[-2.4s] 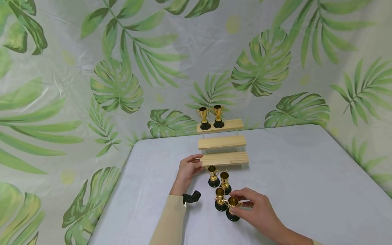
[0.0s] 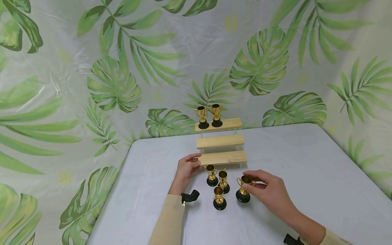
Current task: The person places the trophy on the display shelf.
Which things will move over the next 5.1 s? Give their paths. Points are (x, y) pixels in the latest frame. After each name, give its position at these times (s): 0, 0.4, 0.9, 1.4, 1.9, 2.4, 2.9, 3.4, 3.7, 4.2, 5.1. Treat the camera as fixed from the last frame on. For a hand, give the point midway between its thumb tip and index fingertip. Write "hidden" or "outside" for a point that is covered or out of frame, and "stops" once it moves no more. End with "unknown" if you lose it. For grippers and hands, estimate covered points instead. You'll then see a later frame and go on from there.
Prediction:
small gold trophy with black base: (244, 189) (247, 182) (247, 174) (247, 166) (247, 159) (247, 151) (246, 144) (247, 136) (247, 132) (241, 124) (238, 115)
right hand: (245, 179) (248, 172) (247, 165) (248, 157) (248, 150) (247, 142) (247, 135) (248, 126) (248, 122) (241, 115) (237, 106)

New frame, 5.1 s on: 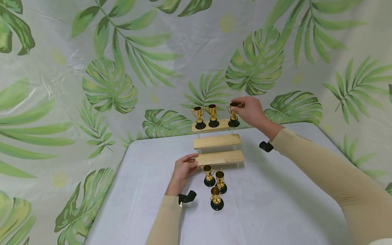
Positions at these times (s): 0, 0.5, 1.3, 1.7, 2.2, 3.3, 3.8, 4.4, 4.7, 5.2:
right hand: (233, 106) (228, 103) (228, 106) (228, 105) (229, 103) (233, 102) (235, 106) (233, 120) (232, 126) (230, 139)

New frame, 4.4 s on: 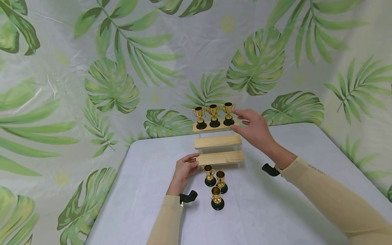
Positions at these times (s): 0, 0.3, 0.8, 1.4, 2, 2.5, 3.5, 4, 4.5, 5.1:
right hand: (234, 120) (233, 126) (231, 139) (226, 154) (222, 168) (221, 173) stops

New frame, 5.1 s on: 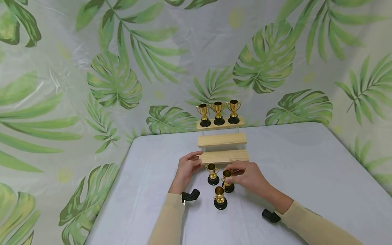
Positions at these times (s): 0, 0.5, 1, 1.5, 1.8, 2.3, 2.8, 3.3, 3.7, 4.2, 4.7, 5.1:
small gold trophy with black base: (228, 181) (231, 179) (232, 175) (231, 170) (230, 166) (228, 162) (226, 156) (225, 150) (223, 147) (220, 141) (217, 138) (215, 136)
right hand: (227, 174) (230, 172) (231, 168) (231, 163) (230, 159) (228, 155) (226, 148) (225, 143) (223, 139) (219, 132) (217, 130) (215, 127)

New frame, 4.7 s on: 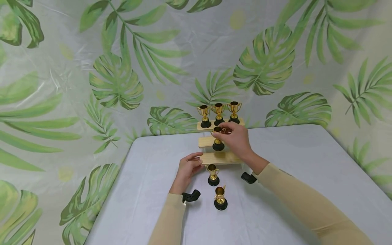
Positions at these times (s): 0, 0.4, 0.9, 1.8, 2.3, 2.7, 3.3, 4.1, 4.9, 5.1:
small gold trophy with black base: (218, 139) (216, 137) (215, 134) stops
right hand: (217, 130) (216, 128) (215, 126) (213, 125) (213, 125) (212, 125) (217, 125) (226, 129) (228, 138) (228, 141)

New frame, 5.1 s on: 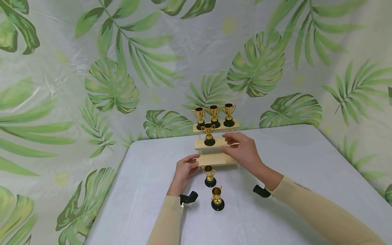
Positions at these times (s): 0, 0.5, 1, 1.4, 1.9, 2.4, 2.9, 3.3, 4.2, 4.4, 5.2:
right hand: (223, 142) (221, 149) (220, 158) (220, 165) (218, 175) (215, 183) (214, 188) (214, 189) (215, 192) stops

